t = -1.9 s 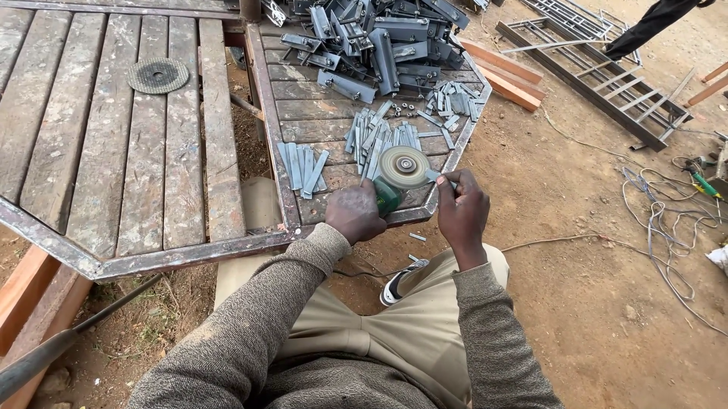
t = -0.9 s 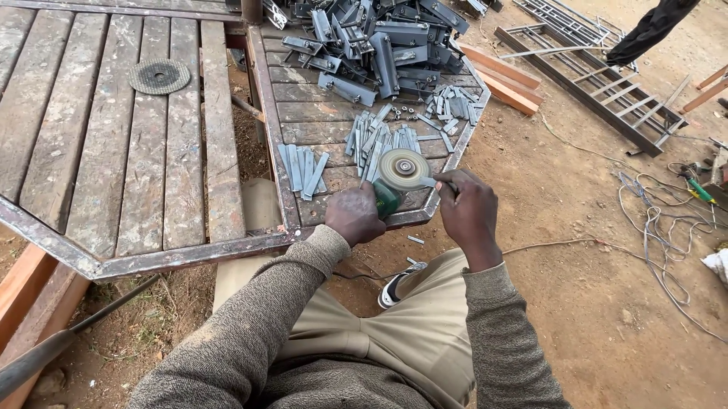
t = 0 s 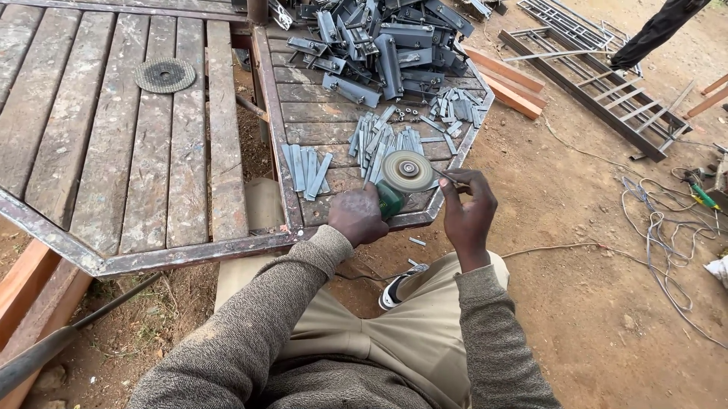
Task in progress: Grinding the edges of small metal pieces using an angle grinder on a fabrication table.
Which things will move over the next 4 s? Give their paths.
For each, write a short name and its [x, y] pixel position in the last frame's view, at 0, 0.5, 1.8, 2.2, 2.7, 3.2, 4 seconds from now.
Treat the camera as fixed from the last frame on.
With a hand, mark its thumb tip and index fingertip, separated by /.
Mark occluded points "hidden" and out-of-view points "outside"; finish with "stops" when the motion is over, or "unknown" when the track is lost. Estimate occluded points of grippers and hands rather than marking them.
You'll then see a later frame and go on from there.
small flat metal strip: [447, 176] [428, 189] [443, 183] [445, 185] [434, 190] [439, 184] [425, 196]
right hand: [443, 177]/[451, 179] [428, 196]/[430, 198] [450, 180]/[453, 189] [447, 182]/[446, 198] [438, 186]/[441, 197] [444, 187]/[446, 176] [432, 195]/[428, 193]

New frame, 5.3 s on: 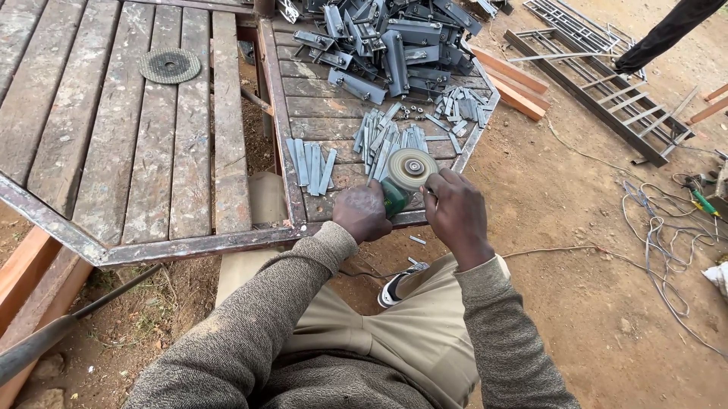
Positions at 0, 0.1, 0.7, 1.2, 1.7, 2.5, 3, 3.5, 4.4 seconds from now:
small flat metal strip: [425, 191] [429, 189] [452, 180] [456, 177] [366, 166] [348, 118] stops
small flat metal strip: hidden hidden hidden hidden hidden hidden [451, 176] [441, 189] [445, 177]
right hand: [426, 190]/[429, 191] [427, 186]/[433, 186] [452, 173]/[452, 189] [462, 173]/[455, 186] [377, 167]/[370, 173] [414, 100]/[402, 110] [448, 178]/[443, 169] [437, 195]/[440, 188] [447, 175]/[448, 173]

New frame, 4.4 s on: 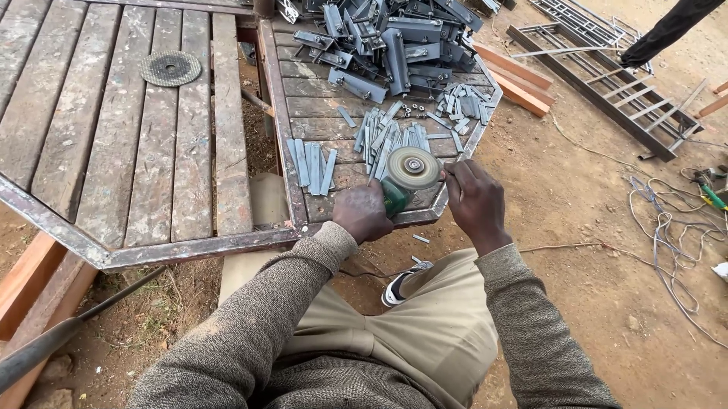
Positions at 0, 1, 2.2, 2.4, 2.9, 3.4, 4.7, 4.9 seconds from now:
small flat metal strip: [444, 175] [432, 199] [453, 202] [472, 188] [485, 183] [469, 182] [441, 185] [451, 186]
right hand: [445, 173]/[446, 171] [433, 200]/[437, 202] [457, 198]/[460, 197] [476, 196]/[476, 192] [485, 184]/[477, 183] [464, 181]/[473, 178] [450, 180]/[455, 186] [461, 186]/[466, 191]

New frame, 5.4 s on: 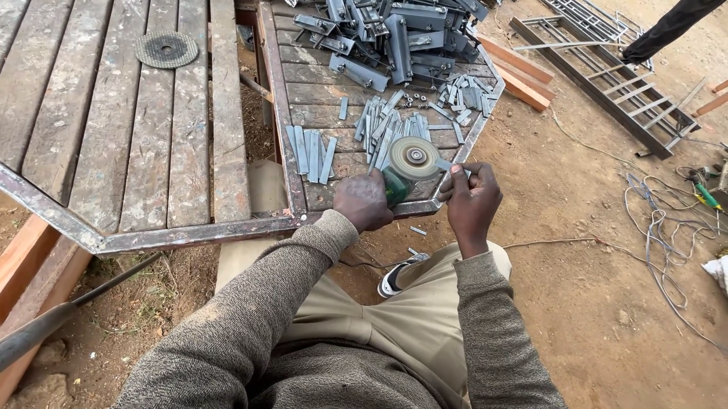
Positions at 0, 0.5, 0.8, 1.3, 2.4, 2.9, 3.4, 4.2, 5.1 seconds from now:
small flat metal strip: [452, 168] [451, 166] [443, 169] [459, 161] [453, 153] [481, 132] [462, 156] [456, 160] [452, 159]
right hand: [455, 166]/[455, 168] [457, 167]/[453, 162] [454, 173]/[448, 166] [460, 173]/[461, 166] [453, 150]/[455, 151] [475, 150]/[475, 134] [461, 149]/[469, 148] [451, 160]/[463, 161] [456, 156]/[460, 151]

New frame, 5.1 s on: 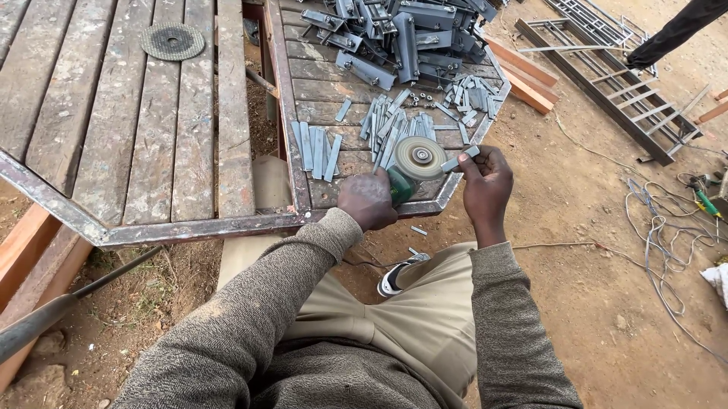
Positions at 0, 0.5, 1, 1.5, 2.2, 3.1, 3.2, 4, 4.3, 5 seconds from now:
green angle grinder: [411, 170] [412, 171] [408, 171] [422, 167] [423, 170] [425, 169] [425, 168] [418, 169] [417, 170] [417, 163]
small flat metal strip: [460, 159] [455, 151] [399, 139] [353, 110] [349, 107] [330, 95] stops
small flat metal strip: hidden hidden hidden hidden hidden hidden hidden [468, 127] [466, 134] [489, 144]
left hand: [392, 209]/[378, 187] [394, 209]/[378, 185] [396, 205]/[379, 187] [395, 198]/[387, 192] [394, 194]/[388, 199] [393, 193]/[394, 209] [394, 190]/[395, 207] [398, 212]/[386, 185] [398, 216]/[385, 187] [401, 189]/[383, 180]
right hand: [464, 156]/[469, 151] [456, 150]/[456, 146] [405, 132]/[399, 129] [352, 106]/[351, 98] [347, 120]/[355, 115] [337, 94]/[334, 91] [333, 85]/[333, 77] [470, 134]/[470, 132] [468, 141]/[477, 141] [485, 143]/[486, 137]

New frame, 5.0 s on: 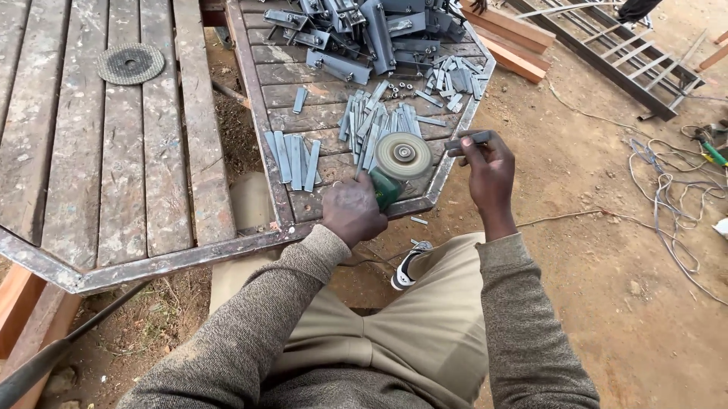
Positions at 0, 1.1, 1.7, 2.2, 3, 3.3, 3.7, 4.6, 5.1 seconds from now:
small flat metal strip: [466, 141] [431, 171] [446, 171] [436, 169] [442, 168] [445, 165] [440, 170] [470, 160] [462, 167]
left hand: [382, 198]/[362, 190] [379, 203]/[364, 190] [384, 212]/[362, 190] stops
right hand: [462, 140]/[463, 134] [434, 183]/[428, 177] [450, 171]/[450, 169] [442, 171]/[449, 173] [445, 165]/[444, 165] [449, 164]/[447, 163] [446, 171]/[444, 162] [469, 162]/[474, 161] [458, 167]/[466, 164]

